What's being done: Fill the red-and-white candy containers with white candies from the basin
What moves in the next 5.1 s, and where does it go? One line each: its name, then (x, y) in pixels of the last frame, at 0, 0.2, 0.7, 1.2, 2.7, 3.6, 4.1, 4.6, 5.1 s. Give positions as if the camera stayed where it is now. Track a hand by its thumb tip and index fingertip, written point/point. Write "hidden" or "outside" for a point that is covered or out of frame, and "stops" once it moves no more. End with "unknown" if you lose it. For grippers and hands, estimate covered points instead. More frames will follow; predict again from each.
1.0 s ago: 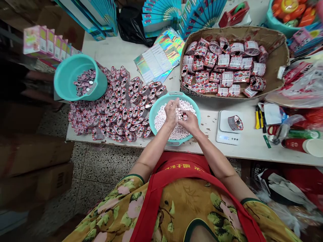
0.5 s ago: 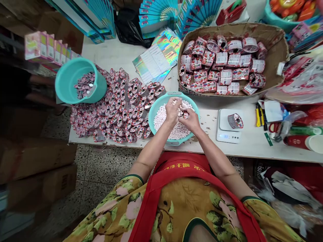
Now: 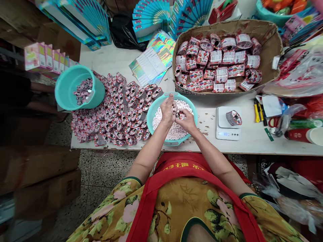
red-and-white candy container: (234, 118) (234, 118) (234, 118) (234, 118) (234, 118) (234, 118) (234, 118) (232, 118) (162, 78)
red-and-white candy container: (181, 115) (180, 116) (193, 127) (213, 138) (249, 149) (251, 146) (252, 144) (253, 139) (243, 126)
right hand: (175, 118)/(176, 112) (176, 118)/(176, 113) (190, 131)/(192, 124) (212, 140)/(214, 134) (249, 147)/(252, 146) (251, 143)/(255, 142) (251, 141)/(255, 141) (255, 139)/(259, 137) unknown

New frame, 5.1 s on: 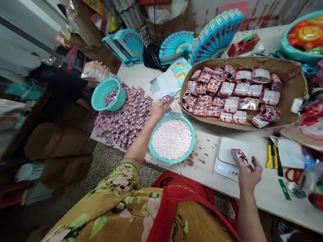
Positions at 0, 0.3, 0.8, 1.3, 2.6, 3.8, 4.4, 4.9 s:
red-and-white candy container: (243, 168) (237, 156) stops
red-and-white candy container: hidden hidden hidden hidden (170, 139) (176, 138) (174, 141) (205, 177)
left hand: (169, 105)/(167, 104) (169, 99)/(168, 99) (174, 125)/(174, 123) (175, 132)/(173, 133) (164, 120)/(164, 124) (174, 123)/(172, 126) (165, 123)/(164, 129) (199, 139)/(195, 141)

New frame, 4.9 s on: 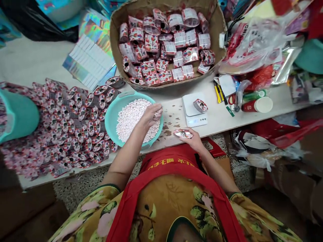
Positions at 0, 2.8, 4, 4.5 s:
red-and-white candy container: (183, 134) (197, 103) (176, 110) (196, 103)
right hand: (179, 139)/(180, 131) (195, 104)/(205, 97) (172, 114)/(174, 106) (199, 86)/(206, 76)

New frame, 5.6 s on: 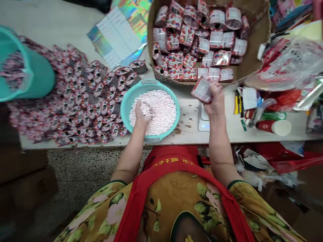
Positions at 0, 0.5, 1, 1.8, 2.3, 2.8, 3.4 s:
red-and-white candy container: (203, 90) (156, 112) (156, 110) (161, 110) (164, 112) (169, 114) (240, 132)
left hand: (139, 97)/(144, 103) (130, 90)/(140, 99) (136, 86)/(142, 98) (144, 85)/(150, 97) (147, 85)/(154, 96) (135, 89)/(141, 98) (217, 106)/(213, 109)
right hand: (210, 86)/(210, 81) (152, 118)/(151, 109) (150, 115)/(151, 107) (155, 115)/(157, 107) (159, 117)/(160, 108) (166, 120)/(169, 109) (236, 132)/(242, 130)

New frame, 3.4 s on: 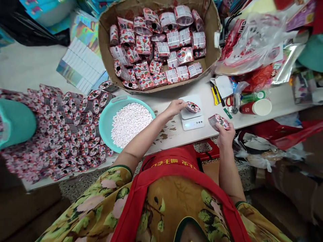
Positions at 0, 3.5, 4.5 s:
red-and-white candy container: (220, 122) hidden (195, 108)
right hand: (215, 123)/(222, 119) (64, 47)/(77, 49) (206, 119)/(206, 118)

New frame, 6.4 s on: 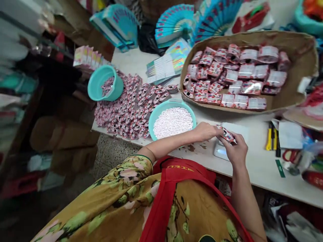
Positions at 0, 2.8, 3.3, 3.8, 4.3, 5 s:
red-and-white candy container: hidden hidden (199, 86) (216, 105) (188, 132) (178, 128)
left hand: (216, 135)/(220, 134) (154, 126)/(158, 126) (184, 119)/(181, 117) (169, 117)/(173, 120) (171, 110)/(175, 116) (170, 108)/(171, 116)
right hand: (221, 137)/(226, 132) (194, 77)/(199, 77) (196, 90)/(203, 84) (213, 103)/(217, 99) (181, 134)/(186, 129) (174, 131)/(177, 125)

